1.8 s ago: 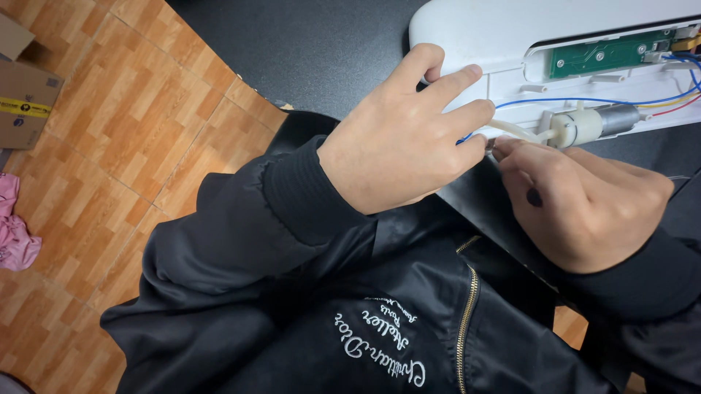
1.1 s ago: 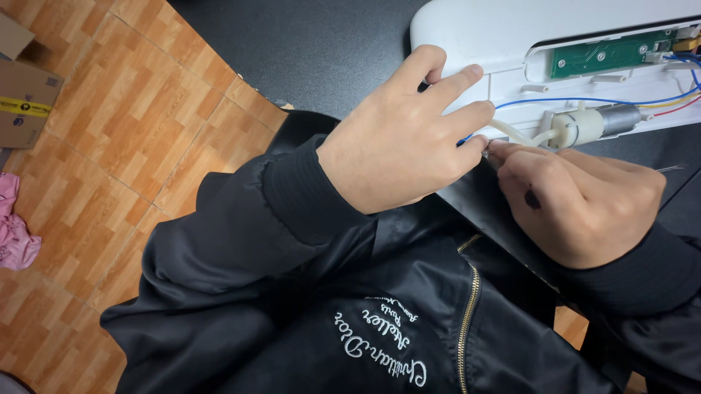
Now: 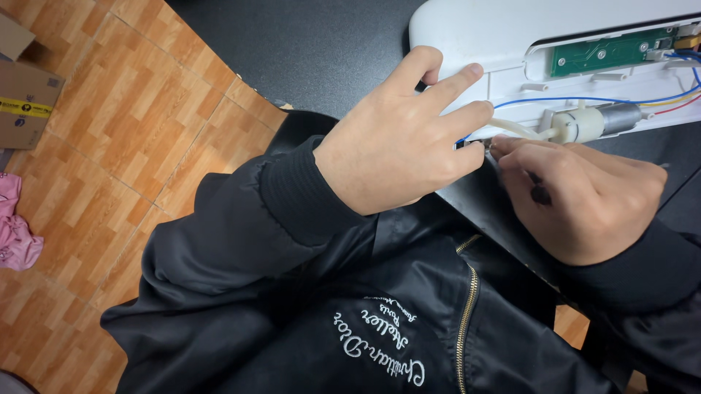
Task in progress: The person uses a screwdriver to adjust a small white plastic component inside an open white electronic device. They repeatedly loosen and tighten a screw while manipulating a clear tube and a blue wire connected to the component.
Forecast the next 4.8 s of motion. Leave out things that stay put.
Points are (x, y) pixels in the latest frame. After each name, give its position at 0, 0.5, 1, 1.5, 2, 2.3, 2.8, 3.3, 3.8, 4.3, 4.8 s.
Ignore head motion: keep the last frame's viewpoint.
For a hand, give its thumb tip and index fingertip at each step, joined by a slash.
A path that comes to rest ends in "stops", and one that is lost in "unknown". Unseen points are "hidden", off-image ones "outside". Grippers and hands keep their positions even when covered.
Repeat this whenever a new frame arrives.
red-handled screwdriver: (600, 182) (604, 181) (618, 184) (620, 181) (619, 180) (615, 182) (607, 209) (593, 195) (567, 187) stops
left hand: (444, 115)/(438, 159) (443, 113)/(438, 159) (441, 116)/(441, 156) (441, 115)/(439, 157) (448, 115)/(442, 158) (457, 118)/(457, 151) (439, 126)/(440, 160) stops
right hand: (525, 142)/(516, 158) (510, 134)/(493, 140) (509, 130)/(499, 145) (513, 134)/(493, 143) (506, 148)/(496, 149) (497, 148)/(509, 166) (576, 200)/(555, 198) (604, 226)/(612, 195) (570, 215)/(645, 244) (579, 205)/(611, 228) (572, 217)/(645, 238)

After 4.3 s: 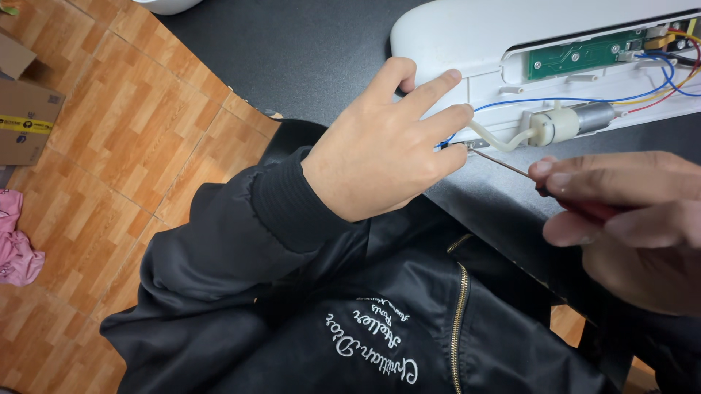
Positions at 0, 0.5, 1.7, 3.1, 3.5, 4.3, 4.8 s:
red-handled screwdriver: (550, 189) (544, 189) (540, 175) (523, 175) (532, 171) (551, 162) (542, 163)
left hand: (427, 130)/(427, 161) (429, 129)/(428, 161) (431, 133)/(427, 161) (428, 150)/(442, 151) (441, 136)/(453, 150) (420, 143)/(445, 147) (427, 150)/(440, 148)
right hand: (557, 203)/(588, 224) (550, 215)/(616, 232) (578, 198)/(588, 164) (548, 196)/(493, 191) (518, 210)/(466, 195) (523, 181)/(484, 150) (504, 198)/(490, 158)

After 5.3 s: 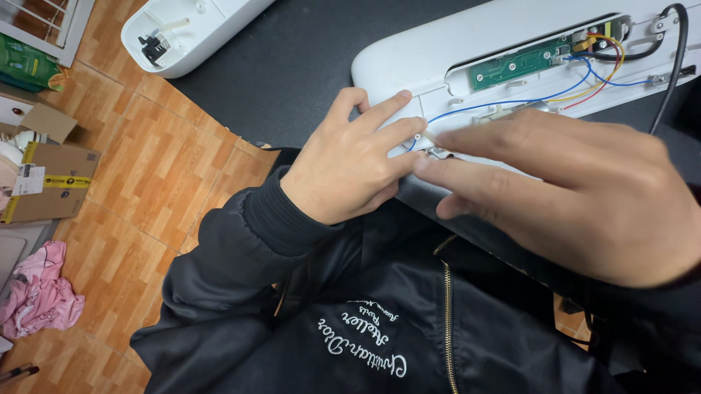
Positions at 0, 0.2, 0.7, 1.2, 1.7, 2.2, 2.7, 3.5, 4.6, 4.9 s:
blue wire with ring terminal: (504, 103) (504, 103) (504, 103) (504, 103) (504, 103) (504, 103) (504, 103) (504, 103) (477, 122) (494, 106)
left hand: (395, 160)/(411, 160) (396, 166)/(415, 154) (393, 156)/(418, 151) (393, 160)/(399, 165) (393, 163)/(412, 156) (392, 166)/(418, 155) (394, 167)/(413, 155) (396, 145)/(415, 140) (420, 166)/(418, 129) (418, 165)/(412, 131)
right hand: (443, 167)/(416, 163) (447, 185)/(419, 168) (468, 159)/(418, 157) (449, 184)/(414, 154) (437, 183)/(461, 167) (463, 140)/(431, 122) (453, 187)/(441, 197) (587, 114)/(522, 106) (501, 120)/(498, 114) (516, 94)/(519, 92)

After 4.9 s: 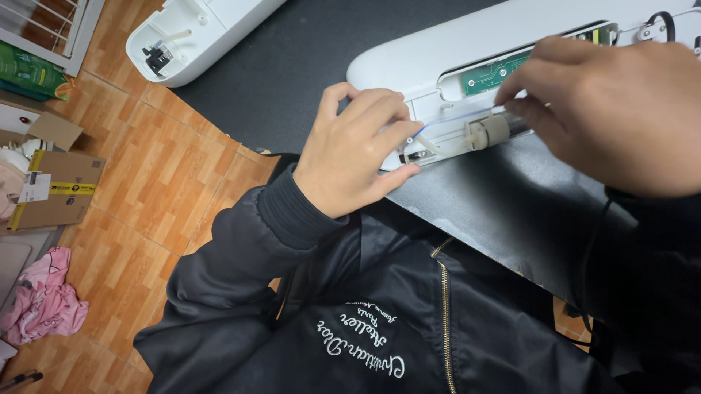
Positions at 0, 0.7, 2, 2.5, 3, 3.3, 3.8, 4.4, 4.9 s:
blue wire with ring terminal: (491, 108) (493, 84) (472, 95) (471, 89) (476, 98) (478, 99) (479, 90) (494, 86) (516, 89)
clear flexible tube: (436, 151) (436, 151) (436, 151) (436, 151) (436, 151) (436, 151) (436, 151) (419, 144) (414, 142)
left hand: (417, 167)/(410, 133) (409, 164)/(409, 133) (415, 158)/(409, 136) (417, 151)/(402, 134) (412, 151)/(402, 147) (411, 149)/(403, 147) (407, 147)/(402, 148) (409, 146)/(405, 146) (407, 147)/(402, 143)
right hand: (511, 96)/(515, 94) (576, 54)/(555, 48) (481, 92)/(492, 85) (481, 80)/(495, 76) (491, 94)/(501, 87) (489, 90)/(501, 86) (495, 93)/(501, 79) (456, 143)/(433, 124) (449, 138)/(433, 129)

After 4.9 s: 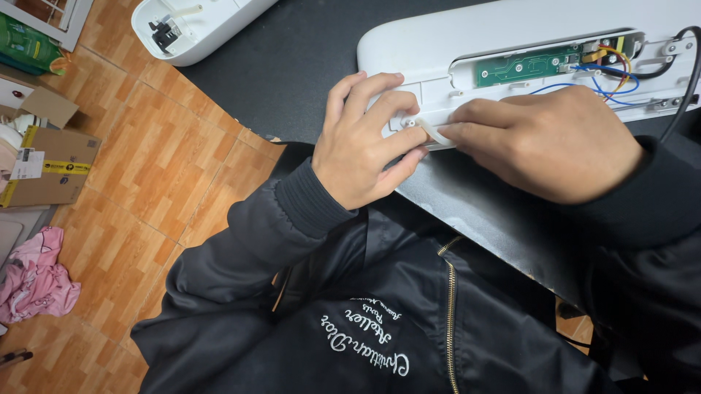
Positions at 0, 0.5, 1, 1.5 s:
blue wire with ring terminal: (542, 89) (521, 89) (522, 89) (528, 88)
left hand: (422, 144)/(418, 138) (418, 138)/(419, 144) (410, 140)/(418, 143) (412, 128)/(418, 148)
right hand: (466, 136)/(449, 126) (456, 136)/(455, 128) (455, 134)/(456, 127) (454, 128)/(455, 130)

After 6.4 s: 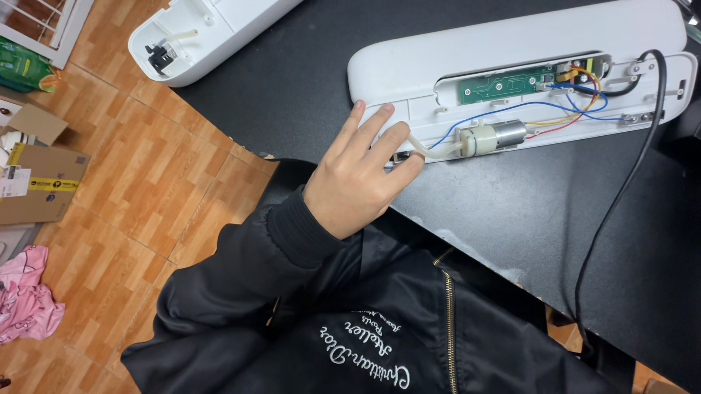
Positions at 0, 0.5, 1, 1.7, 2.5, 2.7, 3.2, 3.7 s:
blue wire with ring terminal: (506, 108) (506, 108) (506, 108) (506, 108) (444, 143) (440, 145) (571, 88) hidden
left hand: (405, 144)/(406, 164) (408, 144)/(406, 164) (413, 148)/(409, 161) (421, 152)/(418, 160) (414, 149)/(415, 161) stops

